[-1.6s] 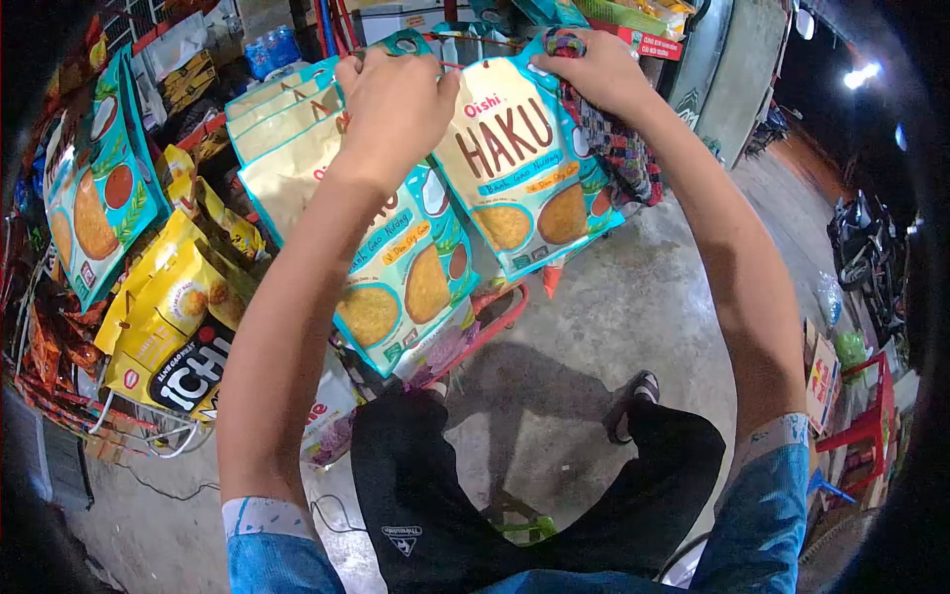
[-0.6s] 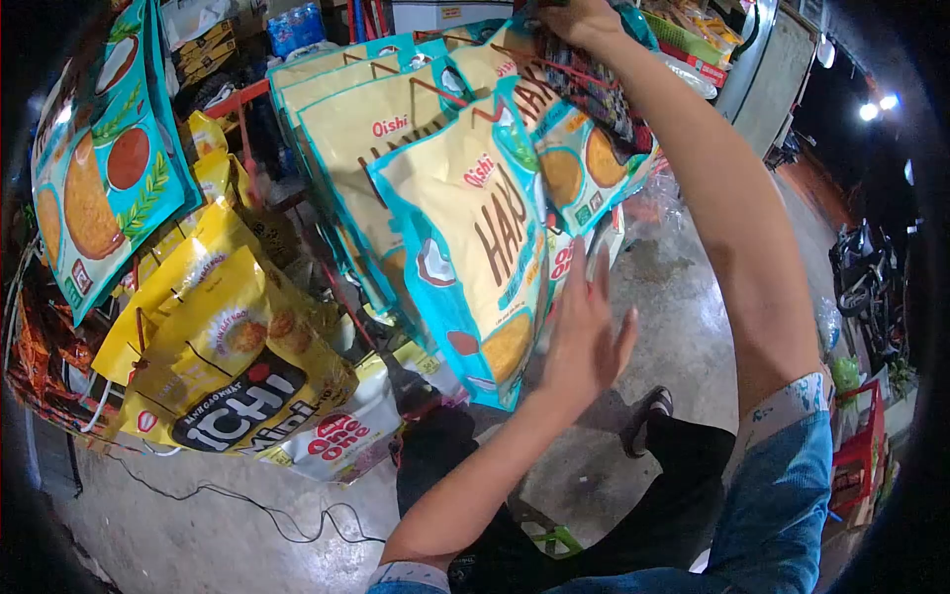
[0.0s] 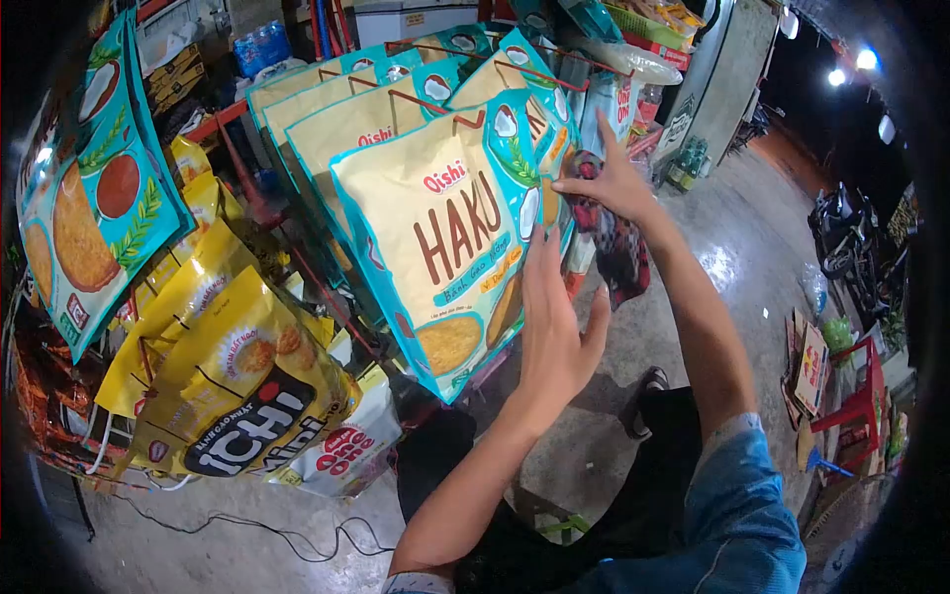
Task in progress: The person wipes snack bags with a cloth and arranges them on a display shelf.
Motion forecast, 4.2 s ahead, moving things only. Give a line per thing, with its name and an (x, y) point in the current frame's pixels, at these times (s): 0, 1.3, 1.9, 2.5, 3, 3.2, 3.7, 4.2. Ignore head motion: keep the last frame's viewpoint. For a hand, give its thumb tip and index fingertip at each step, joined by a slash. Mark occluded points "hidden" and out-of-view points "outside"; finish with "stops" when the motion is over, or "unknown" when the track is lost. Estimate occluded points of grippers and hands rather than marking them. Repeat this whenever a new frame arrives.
multicolored knitted cloth: (612, 238) (580, 207) (430, 532) (141, 460) hidden hidden hidden hidden
right hand: (563, 183)/(603, 114) (574, 160)/(586, 136) (63, 394)/(115, 163) unknown

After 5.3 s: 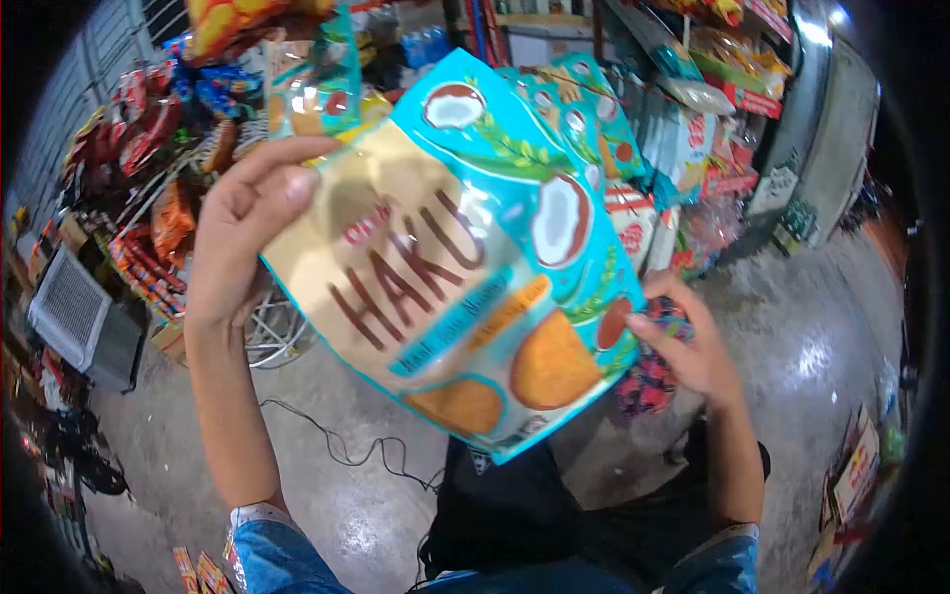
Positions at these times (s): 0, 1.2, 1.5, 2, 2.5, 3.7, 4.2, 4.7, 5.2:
multicolored knitted cloth: (653, 361) (761, 295) (667, 260) (696, 228) (630, 317) (636, 305) (619, 373) (685, 339) (701, 346)
teal Haku snack bag: (468, 267) (678, 305) (633, 342) (652, 303) (645, 260) (657, 261) (626, 282) (650, 292) (679, 359)
left hand: (311, 175)/(328, 142) (685, 251)/(699, 251) (651, 253)/(667, 255) (661, 251)/(677, 250) (635, 214)/(653, 201) (655, 238)/(664, 224) (619, 227)/(633, 222) (617, 221)/(619, 210) (674, 342)/(674, 331)
right hand: (630, 328)/(643, 303) (809, 266)/(799, 248) (652, 281)/(671, 255) (680, 251)/(691, 237) (627, 315)/(642, 282) (639, 297)/(653, 272) (631, 375)/(636, 358) (681, 338)/(697, 309) (694, 362)/(684, 332)

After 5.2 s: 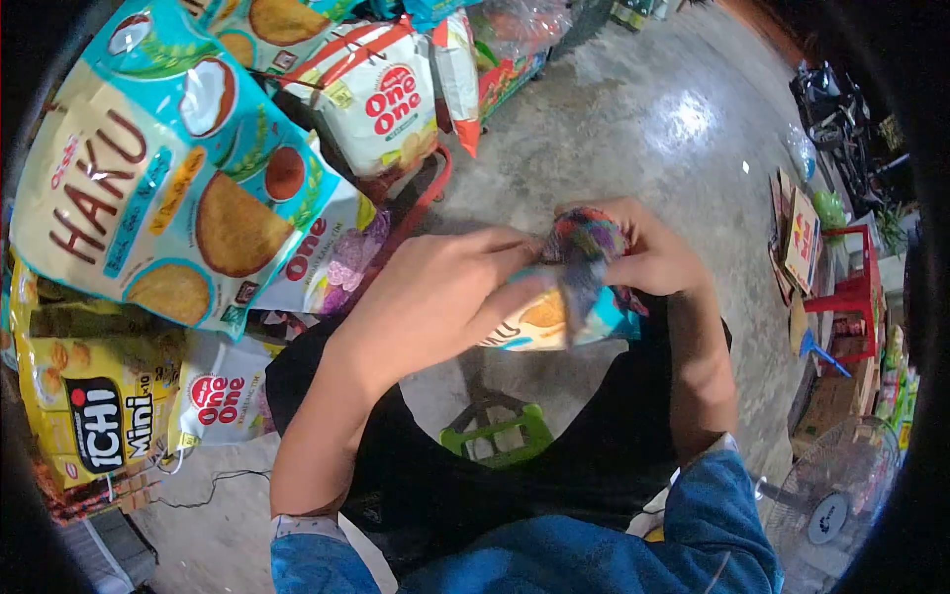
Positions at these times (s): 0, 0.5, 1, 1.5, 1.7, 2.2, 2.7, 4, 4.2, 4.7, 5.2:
multicolored knitted cloth: (586, 255) (691, 153) (448, 186) (398, 209) (396, 151) (457, 295) (456, 363) (412, 266) (466, 374) (488, 355) (623, 253)
teal Haku snack bag: (552, 312) (521, 231) (463, 285) (425, 152) (446, 179) (387, 200) (391, 219) (395, 189) (348, 222) (358, 219) (324, 294)
left hand: (528, 292)/(521, 255) (489, 145)/(527, 167) (422, 167)/(469, 149) (332, 124)/(418, 103) (368, 142)/(432, 107) (311, 147)/(380, 101) (312, 130)/(355, 94) (301, 124)/(366, 76) (239, 134)/(300, 69) (217, 154)/(259, 95) (164, 142)/(165, 110)
right hand: (583, 292)/(543, 237) (739, 138)/(699, 100) (448, 194)/(424, 127) (373, 281)/(379, 183) (397, 92)/outside (394, 354)/(420, 277) (438, 356)/(451, 305) (413, 285)/(406, 195) (495, 387)/(450, 354) (467, 317)/(473, 264) (591, 20)/(549, 14)

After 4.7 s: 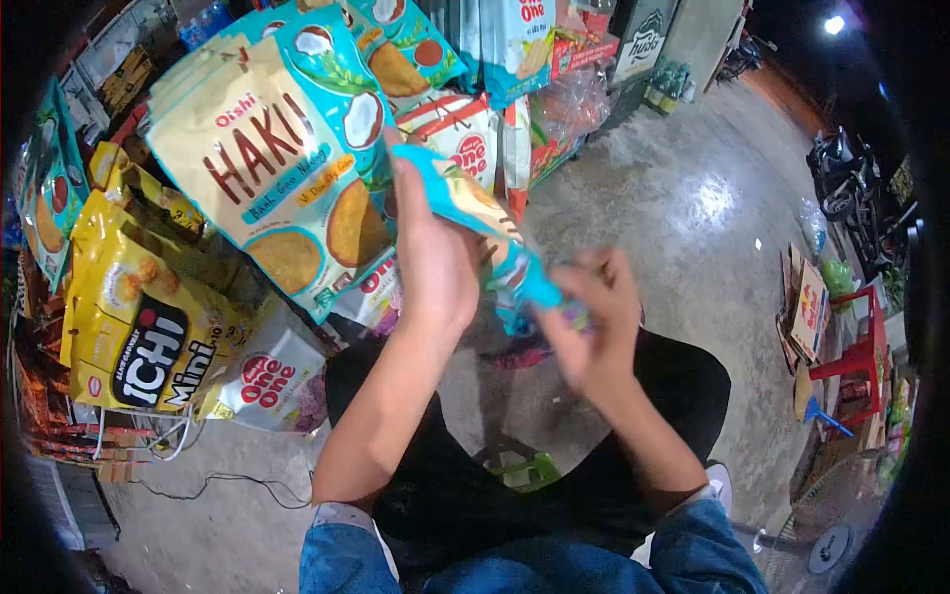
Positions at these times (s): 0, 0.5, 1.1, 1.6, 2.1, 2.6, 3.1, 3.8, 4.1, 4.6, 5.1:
multicolored knitted cloth: (546, 334) (634, 260) (578, 113) (563, 92) (554, 53) (469, 31) (442, 61) (356, 128) (65, 312) (69, 324) (77, 284)
teal Haku snack bag: (478, 230) (508, 231) (447, 94) (445, 85) (433, 45) (416, 37) (378, 5) stops
left hand: (398, 161)/(410, 134) (433, 140)/(417, 121) outside outside (469, 95)/(421, 46) (506, 181)/(446, 101) (467, 180)/(416, 122) unknown
right hand: (534, 308)/(544, 271) (623, 136)/(603, 130) outside outside outside outside outside outside unknown

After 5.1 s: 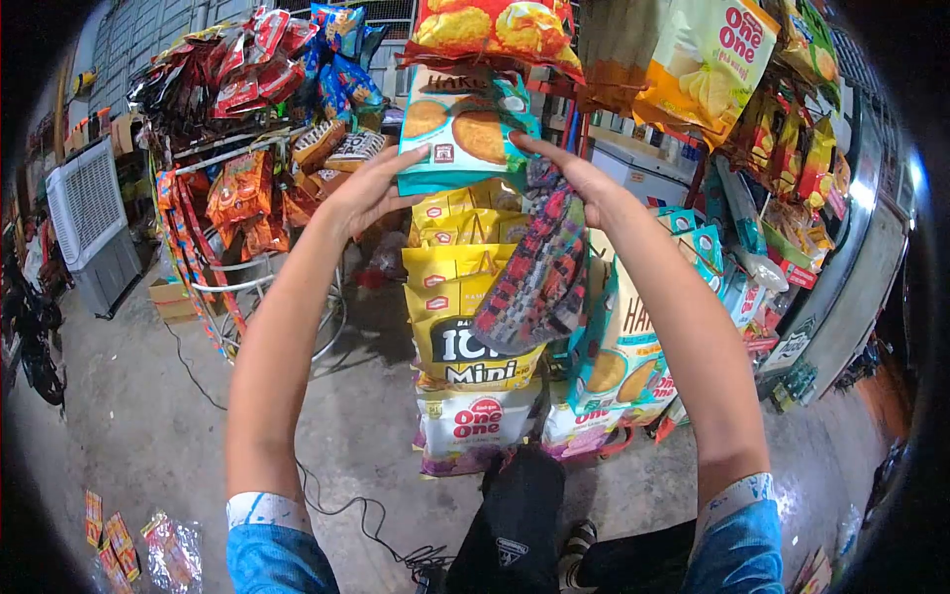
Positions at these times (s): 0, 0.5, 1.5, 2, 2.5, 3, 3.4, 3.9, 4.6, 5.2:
multicolored knitted cloth: (539, 264) (534, 270) (650, 467) (707, 463) (744, 510) (752, 514) (746, 420) (724, 416) (722, 420) (717, 423)
teal Haku snack bag: (468, 131) (462, 132) (493, 189) (578, 306) (734, 412) (745, 441) (742, 424) (727, 423) (707, 434) (706, 435)
left hand: (422, 146)/(428, 153) (415, 145)/(420, 137) (390, 354)/(368, 247) (496, 192)/(493, 184) (755, 325)/(756, 320) (759, 378)/(767, 375) (746, 388)/(753, 379) (730, 387)/(736, 381) (723, 397)/(726, 389) (725, 408)/(726, 398)
right hand: (525, 130)/(508, 160) (517, 152)/(507, 170) (631, 343)/(617, 261) (697, 424)/(697, 369) (741, 491)/(744, 475) (764, 494)/(766, 488) (737, 443)/(753, 408) (721, 427)/(730, 401) (719, 427)/(727, 406) (722, 426)/(717, 414)

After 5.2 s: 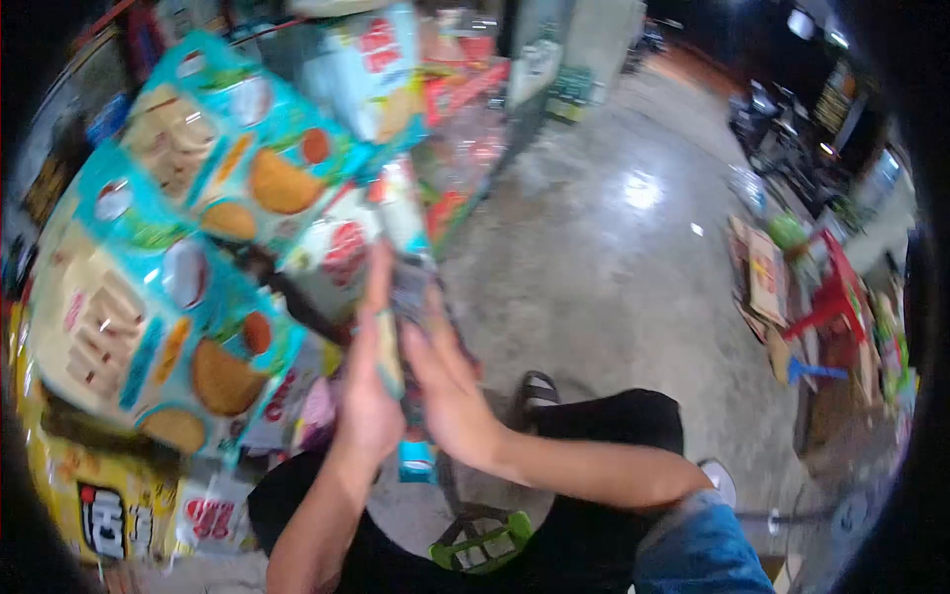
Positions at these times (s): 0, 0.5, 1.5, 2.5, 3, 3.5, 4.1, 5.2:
multicolored knitted cloth: (419, 312) (450, 284) (426, 351) (454, 370) (432, 378) (455, 392) (434, 384) (376, 502)
teal Haku snack bag: (404, 364) (456, 399) (434, 428) (451, 389) (441, 387) (448, 426) (434, 436) (372, 407)
left hand: (378, 316)/(399, 252) (391, 320)/(420, 253) (372, 336)/(392, 327) (417, 377)/(442, 376) (391, 356)/(423, 348) (419, 369)/(439, 368) (423, 351)/(427, 335) (302, 373)/(357, 352)
right hand: (425, 322)/(415, 284) (458, 310)/(422, 294) (436, 362)/(412, 355) (456, 366)/(442, 361) (445, 344)/(415, 348) (449, 359)/(438, 378) (435, 356)/(415, 369) (399, 552)/(359, 511)

